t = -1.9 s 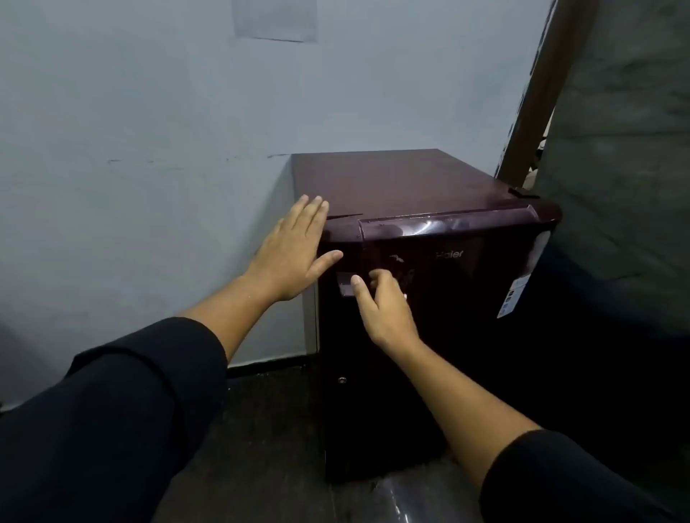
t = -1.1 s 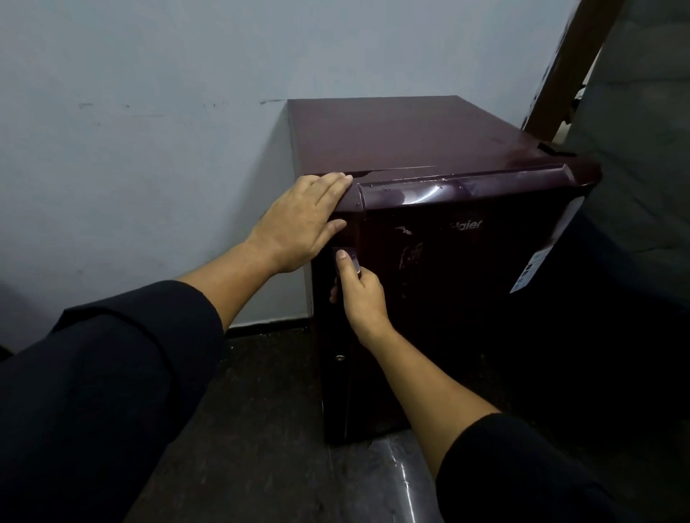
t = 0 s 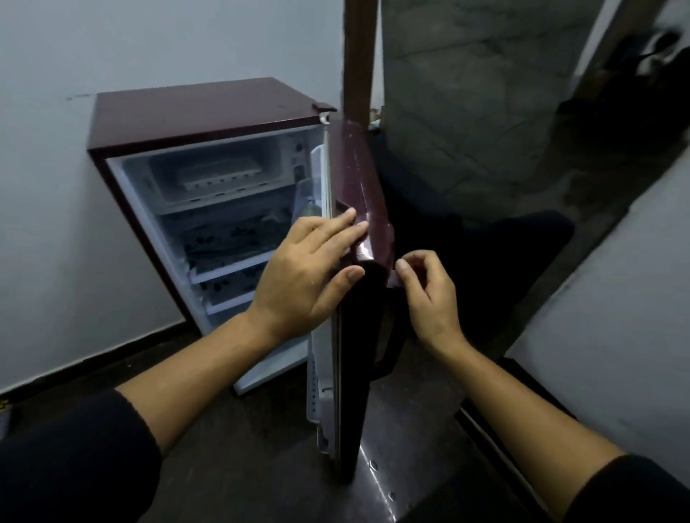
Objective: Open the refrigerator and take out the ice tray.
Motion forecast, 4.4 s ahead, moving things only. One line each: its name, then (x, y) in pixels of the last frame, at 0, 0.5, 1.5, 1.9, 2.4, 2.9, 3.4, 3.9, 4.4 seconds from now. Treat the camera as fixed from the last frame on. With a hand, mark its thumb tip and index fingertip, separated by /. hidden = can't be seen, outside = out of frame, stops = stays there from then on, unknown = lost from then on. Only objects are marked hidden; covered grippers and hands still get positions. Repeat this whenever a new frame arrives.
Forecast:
maroon refrigerator door: (350, 297) (397, 302) (415, 275) stops
white plastic ice tray: (219, 174) (219, 174) (219, 174) (219, 174) (219, 174) (219, 174) (214, 172) (217, 178) (225, 192)
left hand: (364, 259)/(358, 219) (471, 241)/(460, 190) (466, 226)/(456, 185) (296, 231)/(282, 199) (204, 213)/(185, 193) (201, 191)/(185, 177) (194, 176)/(184, 179) (175, 178)/(188, 187) (181, 212)/(188, 205)
right hand: (408, 257)/(404, 261) (508, 223)/(506, 197) (505, 207)/(515, 176) (340, 235)/(342, 209) (267, 204)/(271, 192) (242, 184)/(250, 169) (234, 171)/(247, 167) (265, 174)/(261, 179) (272, 194)/(265, 192)

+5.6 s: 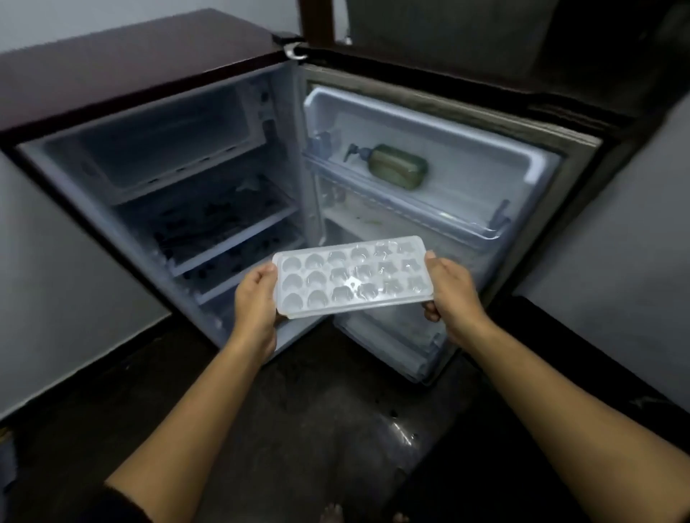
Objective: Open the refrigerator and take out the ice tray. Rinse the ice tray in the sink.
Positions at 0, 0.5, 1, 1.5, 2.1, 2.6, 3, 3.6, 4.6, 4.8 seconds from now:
white plastic ice tray: (353, 276) (491, 338) outside outside outside hidden hidden outside outside outside
left hand: (278, 267)/(287, 267) (414, 282)/(419, 291) (677, 351)/(679, 369) outside outside outside outside outside outside outside
right hand: (432, 255)/(422, 278) (595, 365)/(565, 390) outside outside unknown

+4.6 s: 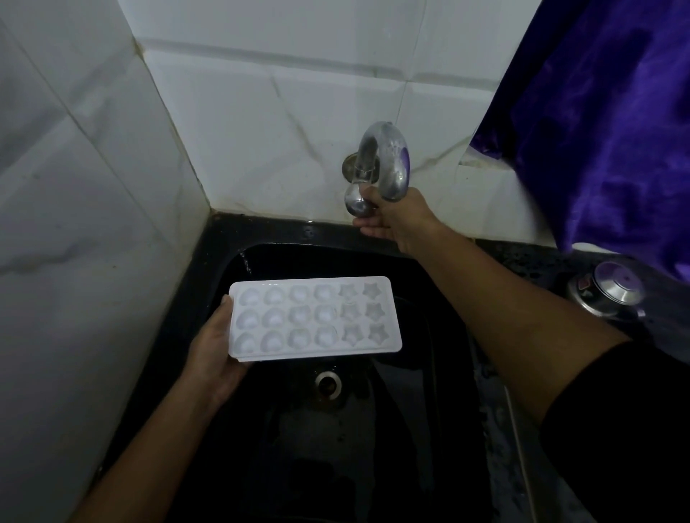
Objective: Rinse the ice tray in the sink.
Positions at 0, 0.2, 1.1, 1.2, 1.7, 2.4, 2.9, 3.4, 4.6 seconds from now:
white plastic ice tray: (315, 317) (316, 317) (306, 328) (310, 330) (377, 319) (404, 294) (312, 291) (340, 278) (312, 333)
left hand: (232, 295)/(268, 299) (234, 296)/(269, 299) (224, 308)/(260, 310) (230, 308)/(266, 311) (296, 289)/(326, 294) (324, 264)/(349, 270) (227, 271)/(259, 273) (266, 260)/(297, 261) (231, 316)/(260, 316)
right hand: (362, 192)/(369, 199) (362, 190)/(371, 198) (377, 292)/(369, 303) (384, 305)/(375, 307) (450, 299)/(441, 297) (473, 278)/(465, 274) (382, 263)/(375, 262) (412, 252)/(405, 252) (356, 189)/(358, 204)

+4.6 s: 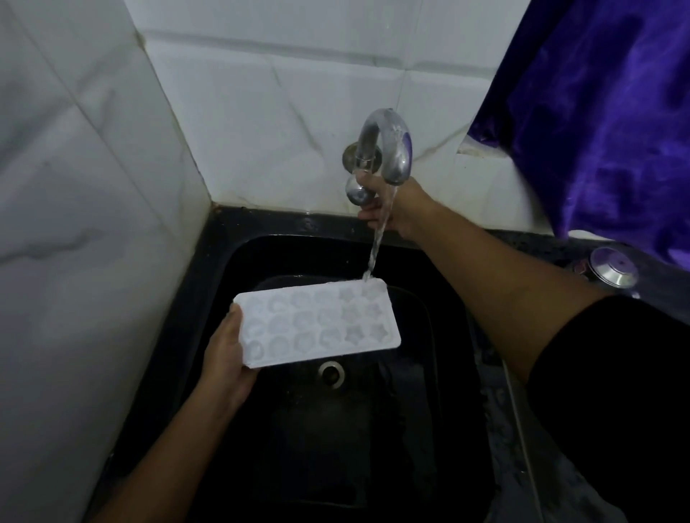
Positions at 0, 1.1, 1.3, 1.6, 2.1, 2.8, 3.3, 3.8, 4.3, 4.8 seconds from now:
white plastic ice tray: (317, 321) (332, 334) (333, 340) (334, 342) (323, 351) (328, 354) (342, 367) (349, 358) (356, 370) (365, 366)
left hand: (237, 305)/(265, 305) (250, 316)/(279, 316) (249, 322)/(274, 319) (248, 326)/(271, 322) (235, 330)/(263, 327) (241, 332)/(269, 329) (248, 346)/(278, 344) (261, 355)/(285, 347) (268, 371)/(290, 361) (279, 362)/(305, 359)
right hand: (359, 179)/(360, 193) (386, 322)/(385, 308) (377, 326)/(380, 311) (373, 309)/(376, 328) (369, 319)/(371, 329) (376, 317)/(379, 333) (384, 326)/(388, 337) (395, 321)/(392, 339) (400, 326)/(393, 343) (404, 317)/(403, 336)

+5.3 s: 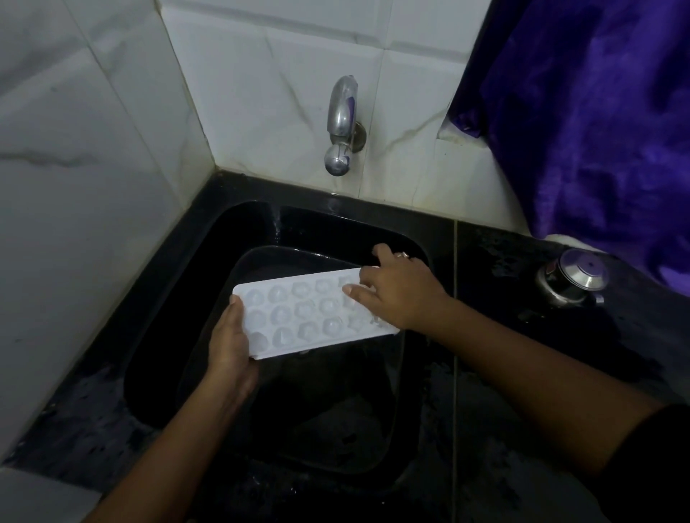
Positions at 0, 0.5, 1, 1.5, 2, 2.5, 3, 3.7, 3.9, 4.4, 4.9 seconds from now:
white plastic ice tray: (316, 312) (317, 313) (316, 309) (315, 312) (318, 313) (317, 311) (321, 313) (319, 319) (317, 319) (305, 310) (306, 299)
left hand: (238, 296)/(262, 298) (237, 297)/(261, 298) (235, 297)/(259, 297) (236, 299)/(260, 299) (238, 300)/(262, 298) (238, 298)/(263, 298) (243, 300)/(268, 299) (240, 306)/(265, 306) (239, 306)/(264, 306) (224, 285)/(252, 289) (229, 272)/(258, 278)
right hand: (348, 286)/(365, 287) (350, 286)/(362, 287) (351, 288)/(363, 282) (355, 286)/(364, 286) (354, 290)/(365, 289) (342, 299)/(350, 283) (335, 281)/(344, 295) (336, 292)/(346, 295) (332, 290)/(343, 301) (325, 281)/(331, 291) (319, 274)/(335, 281)

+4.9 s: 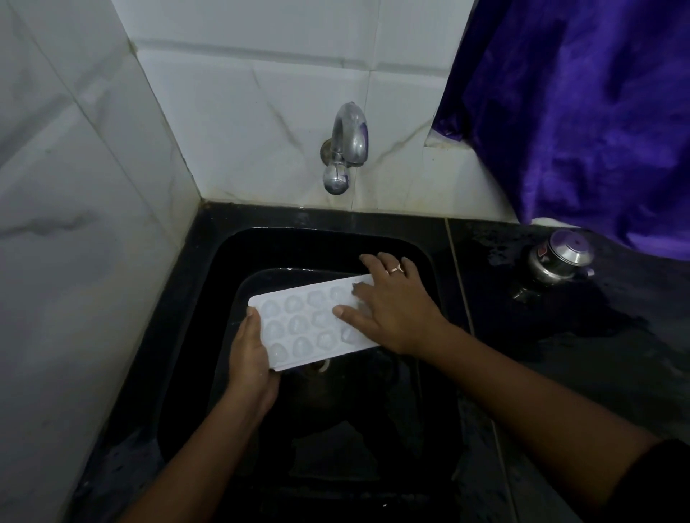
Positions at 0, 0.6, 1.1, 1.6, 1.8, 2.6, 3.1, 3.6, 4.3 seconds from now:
left hand: (252, 307)/(278, 308) (258, 302)/(280, 302) (261, 303)/(286, 304) (251, 305)/(273, 304) (256, 304)/(280, 304) (263, 307)/(287, 308) stops
right hand: (345, 294)/(354, 297) (347, 290)/(356, 295) (348, 293)/(359, 292) (345, 300)/(354, 280) (331, 302)/(339, 292) (324, 306)/(339, 302) (325, 311)/(340, 305) (323, 306)/(346, 303) (326, 304)/(344, 304)

